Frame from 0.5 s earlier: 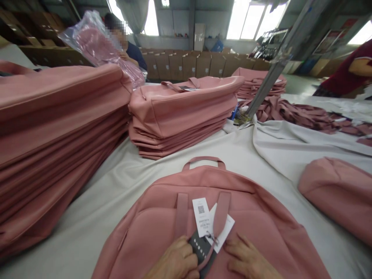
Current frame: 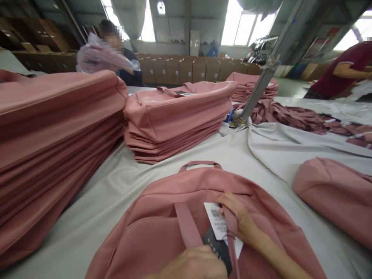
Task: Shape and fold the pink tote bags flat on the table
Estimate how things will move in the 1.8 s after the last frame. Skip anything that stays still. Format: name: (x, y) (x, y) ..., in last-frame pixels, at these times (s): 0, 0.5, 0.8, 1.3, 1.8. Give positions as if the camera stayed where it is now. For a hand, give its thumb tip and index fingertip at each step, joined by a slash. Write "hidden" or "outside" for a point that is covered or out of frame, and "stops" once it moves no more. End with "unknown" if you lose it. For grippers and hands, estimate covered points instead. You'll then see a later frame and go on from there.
pink tote bag with hang tags: (205, 236) (214, 237) (216, 243) (216, 235) (213, 235)
right hand: (225, 210)/(220, 205) (225, 267)/(220, 251) (229, 278)/(226, 276) (260, 204)/(254, 192) (271, 206)/(269, 214)

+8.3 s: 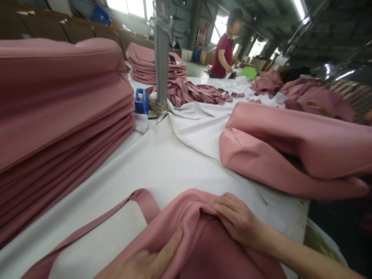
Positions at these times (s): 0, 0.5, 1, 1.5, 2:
pink tote bag with hang tags: (195, 260) (192, 255) outside outside outside
right hand: (220, 211)/(210, 212) (198, 215)/(204, 219) (193, 196)/(206, 203) (174, 211)/(186, 224) (168, 205)/(175, 197)

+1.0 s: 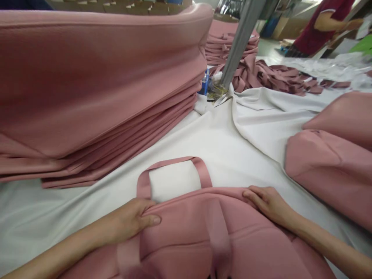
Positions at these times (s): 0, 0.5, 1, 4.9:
pink tote bag with hang tags: (189, 252) (185, 250) (185, 253) (252, 246)
right hand: (247, 192)/(258, 206) (227, 197)/(234, 214) (219, 189)/(223, 184) outside/(329, 262)

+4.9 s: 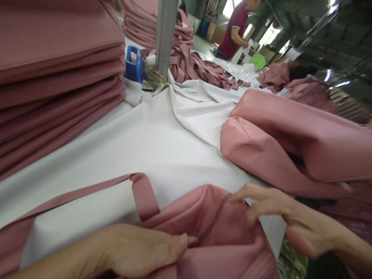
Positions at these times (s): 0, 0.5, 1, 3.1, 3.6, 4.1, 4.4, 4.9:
pink tote bag with hang tags: (192, 256) (185, 259) (176, 264) (196, 271) (192, 265) (189, 263) (189, 276) (178, 267)
right hand: (274, 254)/(248, 228) (231, 207)/(235, 209) (237, 205)/(226, 198) (253, 234)/(247, 227) (217, 219)/(210, 206) (230, 258)/(227, 250) (249, 266)/(225, 259) (225, 238)/(220, 236)

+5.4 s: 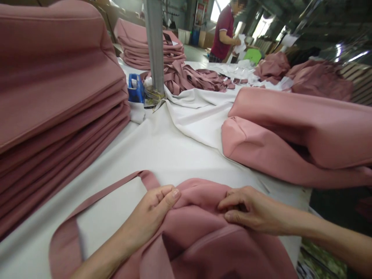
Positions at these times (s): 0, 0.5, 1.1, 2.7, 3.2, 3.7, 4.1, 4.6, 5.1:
pink tote bag with hang tags: (195, 250) (195, 255) (195, 250) (186, 262) (176, 255) outside outside (173, 278) outside
left hand: (182, 190)/(169, 209) (181, 193)/(172, 213) (180, 189)/(176, 206) (180, 206)/(200, 241) (159, 262)/(165, 264) unknown
right hand: (226, 220)/(223, 221) (225, 222)/(218, 223) (222, 207)/(216, 192) (246, 250)/(223, 206) (232, 200)/(221, 197) (200, 239)/(206, 224) (189, 202)/(198, 193) (224, 148)/(207, 138) (201, 186)/(195, 184)

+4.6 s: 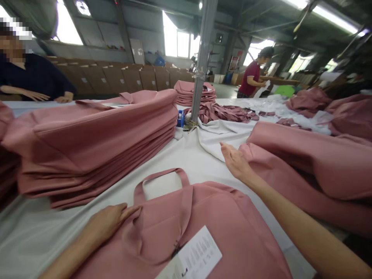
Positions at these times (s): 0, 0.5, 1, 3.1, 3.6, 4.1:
pink tote bag with hang tags: (183, 244) (186, 231) (197, 220) (214, 197) (211, 202) (206, 207)
right hand: (220, 152)/(215, 149) (211, 182)/(208, 182) (229, 189)/(228, 190) (239, 195)/(239, 193) (241, 201)/(232, 201) (236, 210)/(232, 209)

